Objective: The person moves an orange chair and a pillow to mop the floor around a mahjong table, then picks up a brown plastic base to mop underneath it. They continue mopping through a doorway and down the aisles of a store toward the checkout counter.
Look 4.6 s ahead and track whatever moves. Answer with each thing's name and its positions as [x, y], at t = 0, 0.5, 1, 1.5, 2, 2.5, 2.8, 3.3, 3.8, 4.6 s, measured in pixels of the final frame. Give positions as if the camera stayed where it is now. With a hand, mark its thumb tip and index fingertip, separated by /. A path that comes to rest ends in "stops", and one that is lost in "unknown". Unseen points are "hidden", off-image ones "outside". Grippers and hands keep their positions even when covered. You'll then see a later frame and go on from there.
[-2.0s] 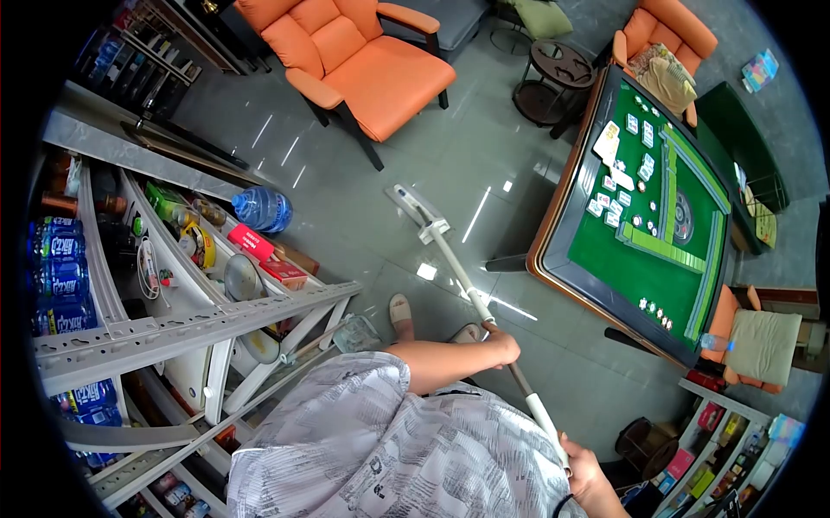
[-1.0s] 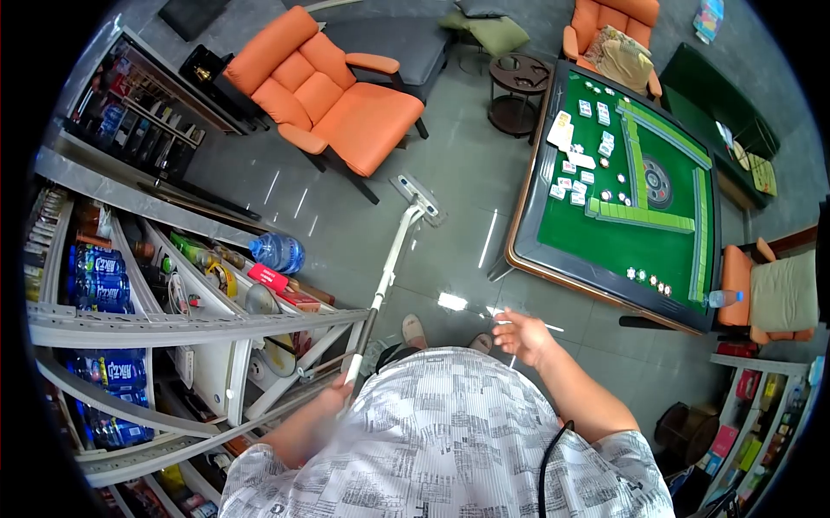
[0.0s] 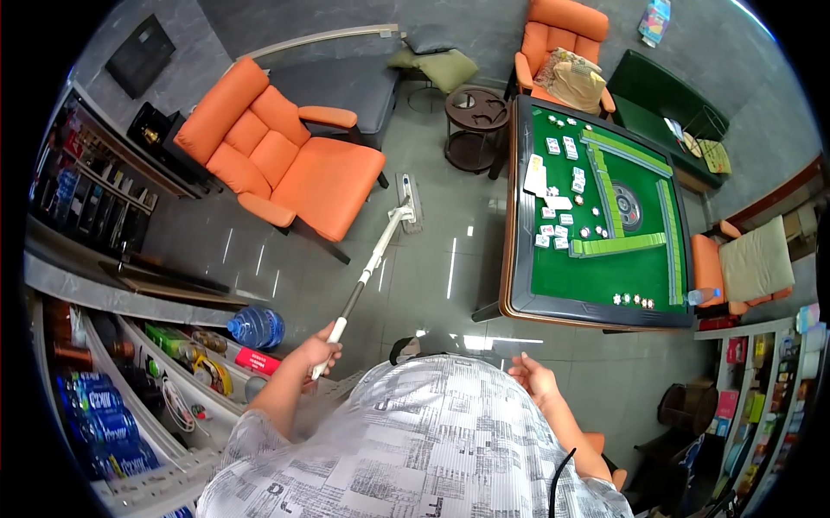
white flat mop: [370, 269] [387, 232] [401, 387] [412, 315] [407, 372] [427, 311] [417, 338] [418, 388] [427, 267] [362, 234]
left hand: [340, 348]/[333, 324] [356, 300]/[362, 269] [382, 486]/[369, 458] [391, 389]/[378, 362] [387, 465]/[373, 436] [405, 384]/[391, 357] [392, 419]/[379, 392] [401, 482]/[385, 459] [405, 341]/[397, 308] [284, 288]/[302, 259]
right hand: [525, 355]/[515, 361] [546, 384]/[537, 388] [559, 374]/[552, 381] [563, 381]/[556, 387] unknown

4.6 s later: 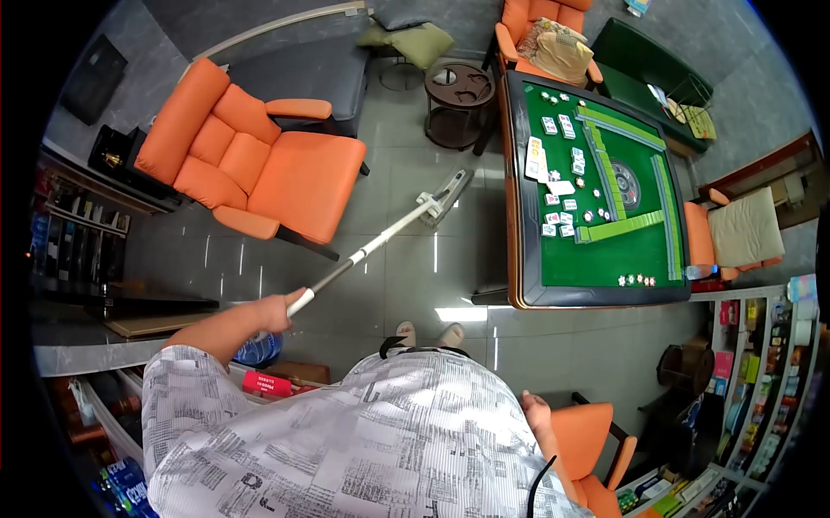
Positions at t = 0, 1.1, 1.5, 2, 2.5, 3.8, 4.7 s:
white flat mop: [364, 251] [387, 146] [401, 149] [316, 209] [401, 176] [361, 215] [329, 221]
left hand: [289, 326]/[303, 288] [333, 184]/[358, 165] [352, 182]/[366, 171] [235, 250]/[249, 231] [335, 207]/[356, 189] [279, 236]/[300, 218] [255, 216]/[269, 211]
right hand: [525, 391]/[522, 396] [422, 332]/[426, 339] [409, 328]/[414, 335] [412, 309]/[415, 317] [419, 313]/[422, 321] [447, 340]/[445, 346] [362, 314]/[359, 319]

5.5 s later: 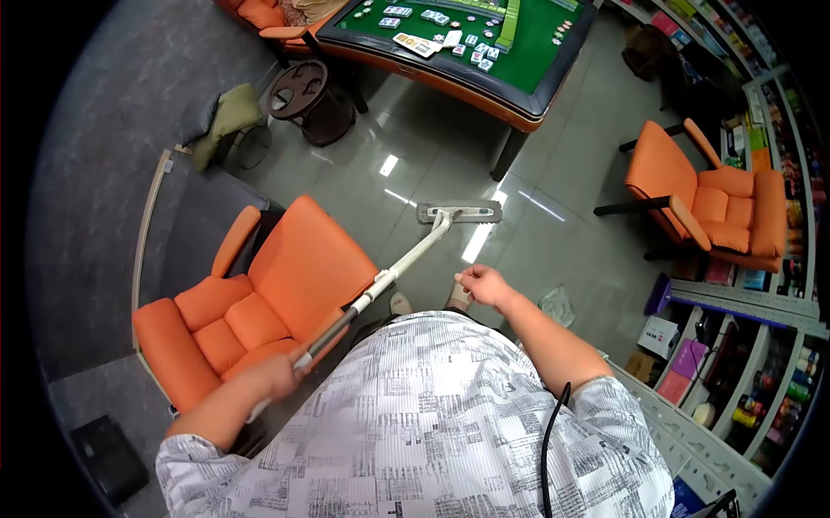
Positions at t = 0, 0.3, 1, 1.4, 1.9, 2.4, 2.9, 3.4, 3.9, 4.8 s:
white flat mop: [373, 290] [377, 270] [432, 293] [448, 296] [445, 240] [389, 177] [346, 196] [296, 172] [267, 144] [252, 130]
left hand: [306, 375]/[306, 356] [365, 300]/[379, 292] [474, 346]/[484, 341] [475, 382]/[476, 369] [488, 312]/[490, 297] [448, 215]/[428, 211] [417, 222]/[399, 224] [363, 190]/[346, 191] [327, 154]/[312, 159] [299, 123]/[293, 135]
right hand: [456, 276]/[461, 280] [371, 349]/[371, 286] [479, 452]/[472, 446] [513, 472]/[497, 478] [564, 372]/[541, 373] [471, 242]/[465, 252] [425, 244]/[431, 257] [344, 198]/[347, 206] [298, 145]/[301, 150] [276, 114]/[280, 106]

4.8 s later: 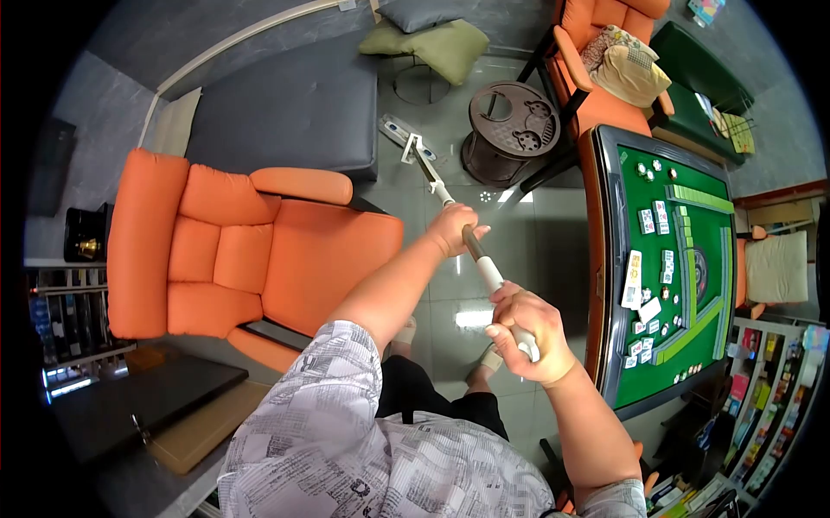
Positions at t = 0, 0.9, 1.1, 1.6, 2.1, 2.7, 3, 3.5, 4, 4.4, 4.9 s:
white flat mop: [444, 196] [546, 349] [535, 340] [541, 350] [522, 311] [449, 225] [452, 233] [481, 255] [558, 373] [548, 431] [496, 488]
left hand: [486, 229]/[466, 230] [563, 386]/[549, 372] [571, 372]/[550, 365] [587, 389]/[568, 388] [569, 345]/[552, 345] [493, 264]/[478, 260] [501, 273]/[485, 268] [525, 302]/[511, 294] [595, 398]/[577, 393] [592, 446]/[583, 439] [565, 483]/[554, 473]
right hand: [492, 326]/[508, 331] outside/[633, 512] outside/[630, 508] [633, 502]/[626, 470] [622, 467]/[620, 421] [545, 367]/[529, 322] [559, 383]/[541, 334] [576, 410]/[568, 362] [634, 504]/[631, 469] outside outside

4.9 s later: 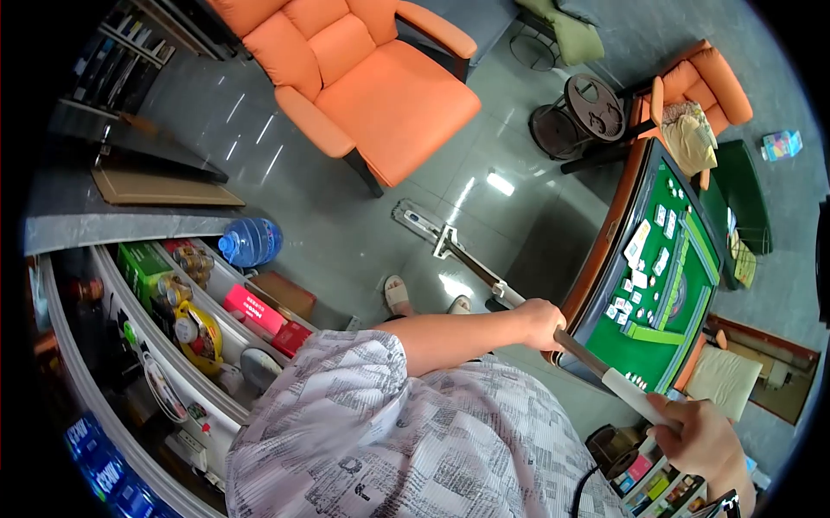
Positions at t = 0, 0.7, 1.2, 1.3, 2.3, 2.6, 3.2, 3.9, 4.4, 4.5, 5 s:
white flat mop: [511, 298] [509, 325] [397, 273] [360, 248] [179, 93] [162, 77] [148, 59] [133, 44] stops
left hand: [561, 353]/[549, 338] [561, 365]/[546, 348] [459, 281]/[443, 266] [422, 256]/[413, 246] [221, 100]/[210, 86] [196, 67]/[192, 73] [174, 57]/[172, 58] [152, 45]/[151, 43] [144, 36]/[146, 36] stops
right hand: [660, 439]/[660, 406] [647, 422]/[644, 401] [544, 351]/[527, 342] [494, 322]/[482, 328] [197, 75]/[185, 90] [169, 54]/[163, 64] [150, 37]/[148, 44] [130, 28]/[131, 33] [128, 23]/[135, 21] [129, 21]/[134, 18] unknown

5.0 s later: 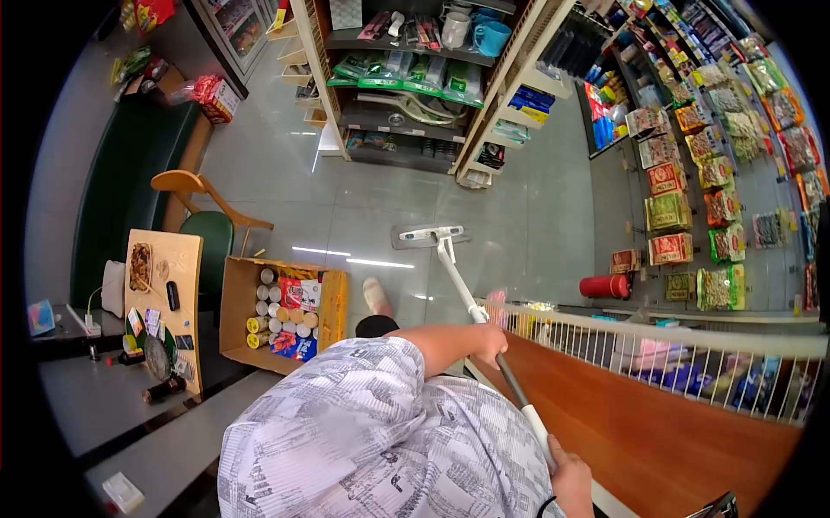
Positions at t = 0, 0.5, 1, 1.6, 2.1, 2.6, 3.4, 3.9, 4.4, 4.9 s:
white flat mop: [479, 316] [452, 195] [430, 143] [389, 136] [329, 128] [276, 119] [249, 107] [215, 97] [185, 97] [180, 83]
left hand: [494, 369]/[493, 354] [490, 259]/[489, 250] [490, 175]/[485, 173] [437, 165]/[435, 162] [369, 150]/[370, 144] [318, 121]/[311, 124] [285, 119]/[282, 116] [249, 105]/[245, 104] [218, 90]/[217, 94] [211, 69]/[210, 77]
right hand: [552, 464]/[553, 439] [581, 267]/[558, 238] [581, 100]/[551, 93] [515, 99]/[495, 93] [439, 92]/[419, 85] [346, 66]/[341, 65] [303, 55]/[300, 54] [245, 39]/[244, 42] [198, 31]/[198, 36] [194, 8]/[195, 14]

